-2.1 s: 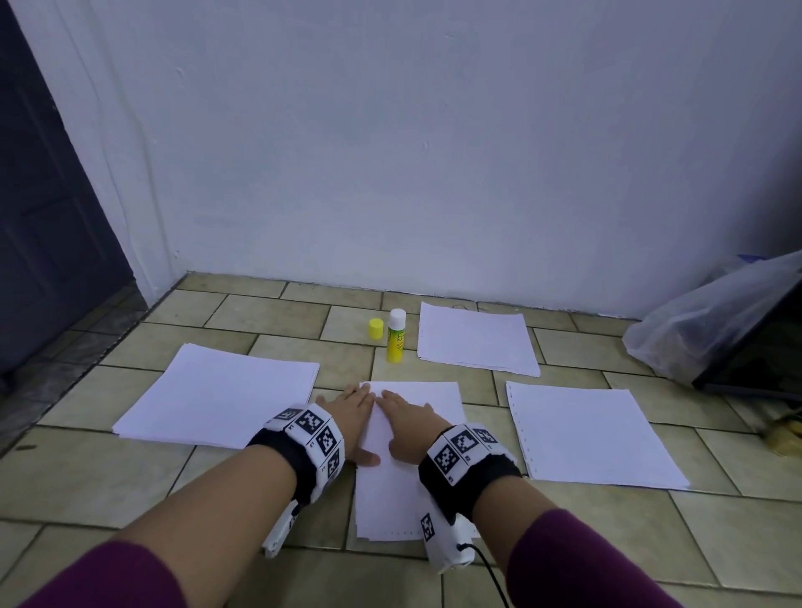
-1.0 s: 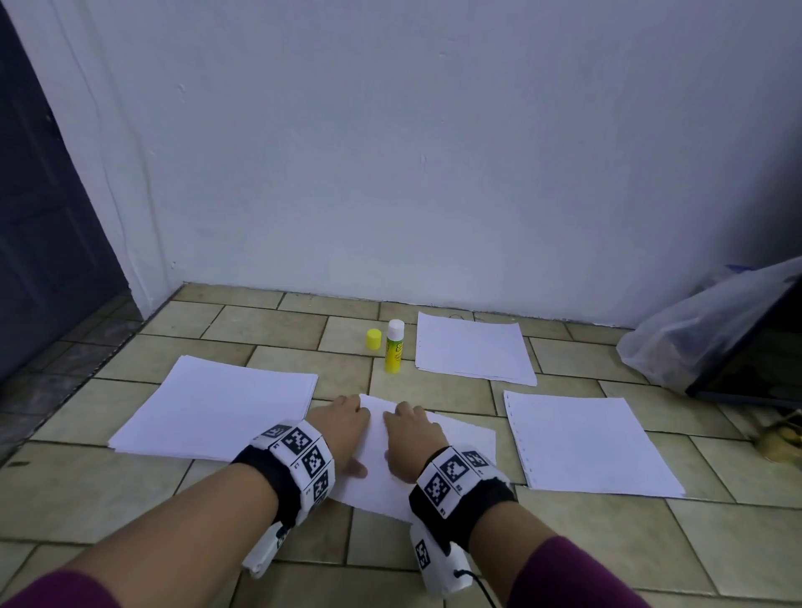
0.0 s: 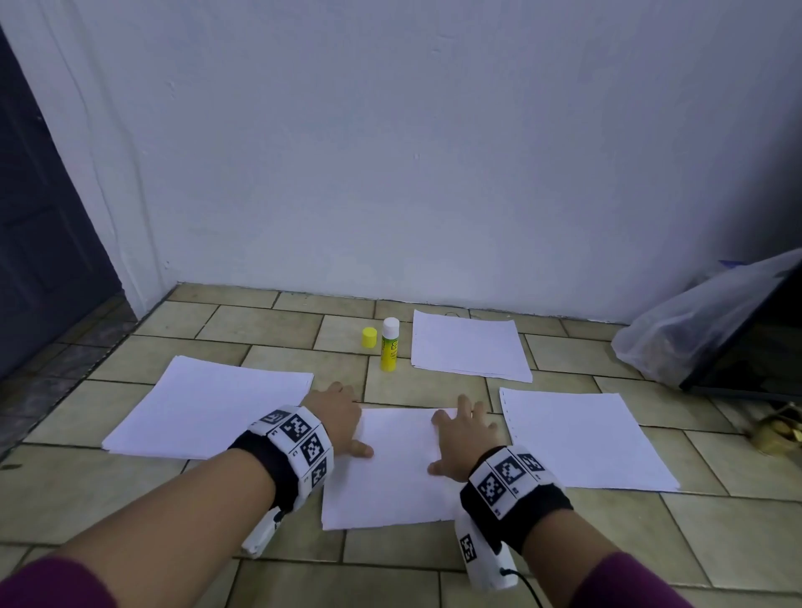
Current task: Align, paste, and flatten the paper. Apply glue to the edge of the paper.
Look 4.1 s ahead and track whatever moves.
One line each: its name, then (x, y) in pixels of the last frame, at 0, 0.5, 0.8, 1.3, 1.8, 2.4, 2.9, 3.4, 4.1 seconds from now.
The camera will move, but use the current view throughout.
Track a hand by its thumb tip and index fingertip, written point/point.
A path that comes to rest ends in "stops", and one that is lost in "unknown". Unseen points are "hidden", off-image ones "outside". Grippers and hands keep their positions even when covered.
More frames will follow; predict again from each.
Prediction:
glued white paper sheets: (396, 464) (396, 478) (397, 479) (405, 494) (403, 448) (414, 446) (432, 427) (516, 285) (466, 342)
left hand: (374, 448)/(351, 414) (377, 470)/(374, 416) (372, 470)/(371, 403) (365, 447)/(347, 431) (361, 473)/(361, 398) (364, 474)/(358, 397) (363, 460)/(359, 398) (364, 464)/(368, 398) (354, 463)/(355, 414)
right hand: (429, 466)/(439, 415) (379, 462)/(382, 414) (387, 453)/(398, 406) (430, 488)/(412, 422) (428, 452)/(437, 404) (451, 441)/(477, 374) (487, 443)/(467, 429) (560, 332)/(550, 310) (510, 351)/(497, 349)

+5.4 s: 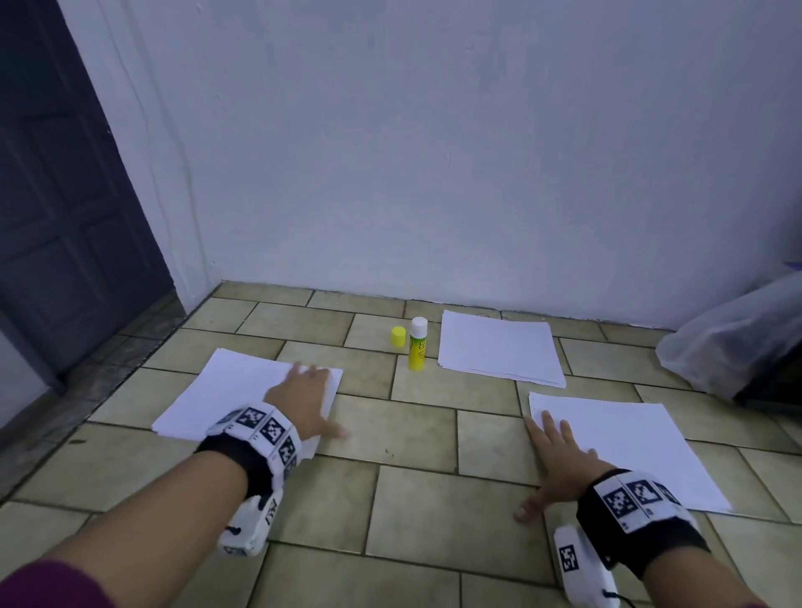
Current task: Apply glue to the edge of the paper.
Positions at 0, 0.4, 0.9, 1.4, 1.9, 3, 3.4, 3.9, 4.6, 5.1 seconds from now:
yellow glue stick: (417, 343) (417, 343) (417, 343) (417, 343) (417, 343) (479, 376) (480, 398) (500, 422) (486, 374) (456, 364)
white perforated paper sheet: (246, 396) (249, 402) (360, 411) (417, 445) (413, 444) (419, 435) (420, 436) (415, 435) (422, 442) (421, 441)
left hand: (352, 431)/(331, 375) (312, 435)/(287, 392) (435, 434)/(418, 410) (418, 466)/(443, 429) (417, 477)/(443, 430) (429, 473)/(443, 418) (428, 470)/(442, 417) (426, 437)/(437, 418) (427, 454)/(420, 404) (421, 456)/(419, 402)
right hand: (514, 520)/(531, 416) (512, 519)/(530, 414) (541, 429)/(540, 407) (553, 442)/(536, 432) (433, 360)/(443, 346) (473, 382)/(477, 367) (476, 405)/(472, 385) (497, 436)/(491, 407) (485, 371)/(494, 360) (457, 367)/(458, 351)

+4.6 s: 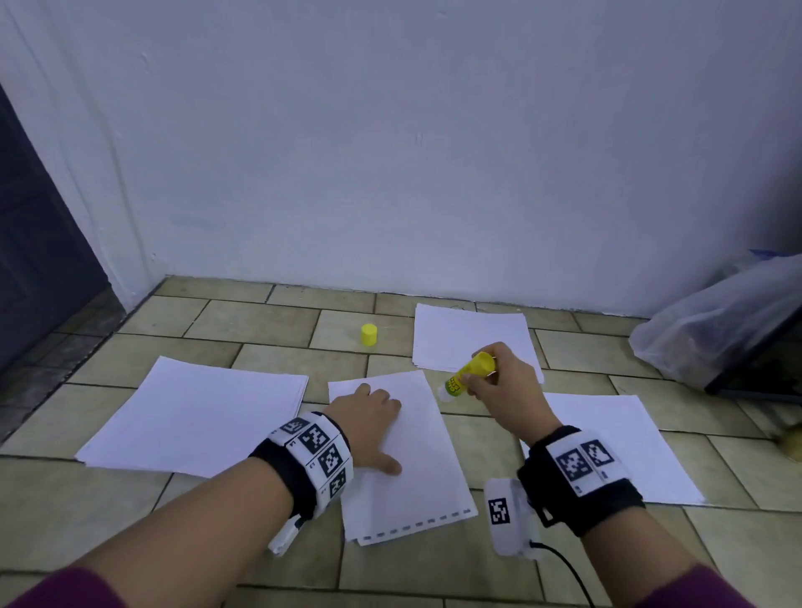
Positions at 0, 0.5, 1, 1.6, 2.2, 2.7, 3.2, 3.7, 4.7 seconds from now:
yellow glue stick: (465, 376) (433, 366) (460, 453) (481, 366) (440, 363) (480, 418) (459, 368) (421, 363) (440, 335)
white perforated paper sheet: (399, 451) (397, 450) (397, 450) (406, 450) (399, 449) (398, 453) (403, 462) (409, 468) (411, 437)
left hand: (404, 466)/(395, 409) (397, 468)/(394, 407) (373, 440)/(403, 411) (400, 463)/(418, 423) (397, 467)/(412, 411) (376, 440)/(409, 414) (397, 459)/(397, 415) (396, 454)/(394, 406) (368, 453)/(367, 399)
right hand: (465, 374)/(473, 360) (434, 369)/(434, 351) (457, 460)/(446, 432) (479, 360)/(486, 349) (442, 366)/(444, 349) (475, 419)/(472, 402) (458, 363)/(463, 354) (420, 366)/(420, 352) (450, 337)/(438, 341)

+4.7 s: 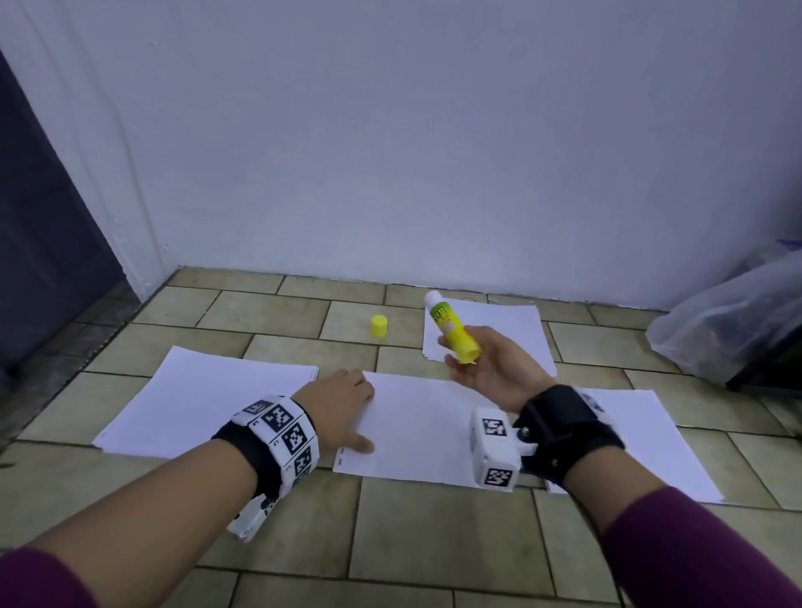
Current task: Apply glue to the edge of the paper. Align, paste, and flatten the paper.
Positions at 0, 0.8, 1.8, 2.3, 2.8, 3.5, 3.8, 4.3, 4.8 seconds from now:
yellow glue stick: (451, 327) (396, 329) stops
white perforated paper sheet: (642, 441) (642, 441) (610, 428) (438, 417) (433, 420) stops
left hand: (378, 444)/(377, 391) (363, 445)/(378, 384) (363, 444)/(373, 399) (366, 456)/(368, 400) (362, 451)/(360, 403) (363, 451)/(366, 402) (358, 454)/(356, 403) (353, 453)/(356, 405) (356, 440)/(356, 392)
right hand: (462, 329)/(449, 333) (402, 349)/(425, 317) (556, 393)/(554, 396) (372, 438)/(390, 399) (367, 435)/(394, 398) (364, 433)/(385, 395) (361, 437)/(381, 399) (359, 448)/(382, 406) (374, 442)/(384, 403)

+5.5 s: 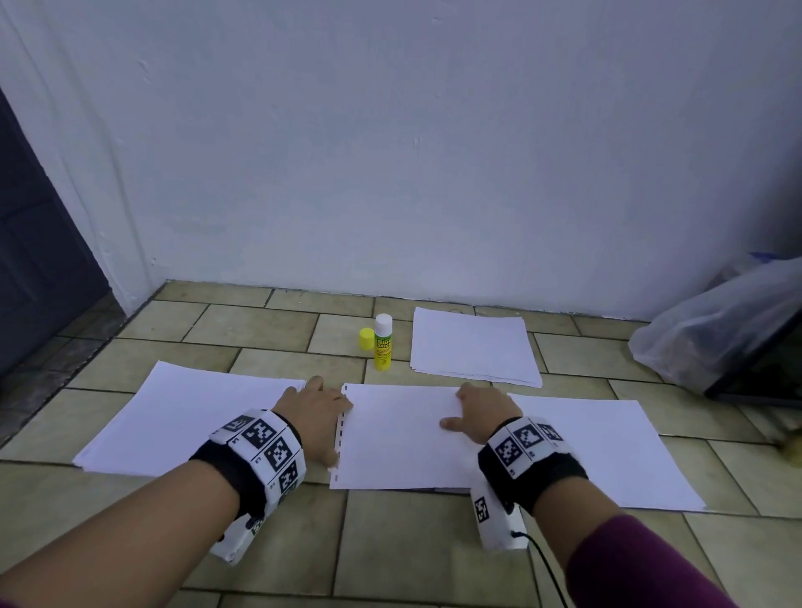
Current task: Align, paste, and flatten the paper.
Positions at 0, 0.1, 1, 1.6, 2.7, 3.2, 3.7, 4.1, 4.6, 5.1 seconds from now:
white perforated paper sheet: (411, 436) (411, 436) (405, 474) (400, 479) (391, 481) (401, 474) (400, 461) (395, 450) (399, 450) (400, 442)
left hand: (342, 453)/(354, 397) (344, 458)/(355, 398) (380, 470)/(364, 393) (359, 439)/(366, 411) (368, 444)/(373, 413) (375, 476)/(365, 399) (370, 463)/(347, 419) (361, 478)/(365, 397) (356, 489)/(349, 395) (365, 486)/(348, 396)
right hand: (439, 420)/(461, 395) (444, 429)/(466, 398) (395, 441)/(375, 398) (408, 452)/(397, 410) (417, 460)/(406, 409) (398, 445)/(388, 398) (410, 451)/(417, 405) (416, 480)/(407, 412) (441, 486)/(464, 400) (446, 458)/(446, 422)

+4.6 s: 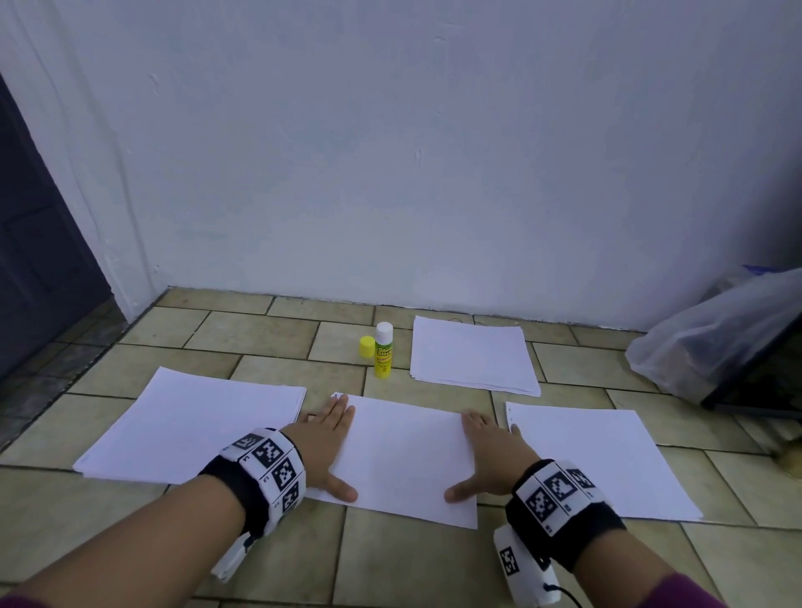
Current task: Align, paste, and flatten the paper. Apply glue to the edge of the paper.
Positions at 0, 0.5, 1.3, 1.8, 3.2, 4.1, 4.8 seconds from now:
white perforated paper sheet: (399, 458) (400, 450) (462, 407) (484, 317) (472, 349) stops
white perforated paper sheet: (192, 424) (192, 424) (192, 424) (192, 424) (192, 424) (202, 425) (379, 456)
left hand: (355, 496)/(349, 403) (365, 494)/(348, 403) (371, 487)/(365, 412) (358, 481)/(378, 407) (357, 477)/(376, 408) (285, 462)/(260, 412) (426, 474)/(415, 463)
right hand: (440, 494)/(463, 408) (445, 465)/(445, 430) (533, 414)/(512, 398) (537, 327)/(520, 314) (507, 524)/(510, 415) (484, 478)/(514, 426) (525, 441)/(521, 433)

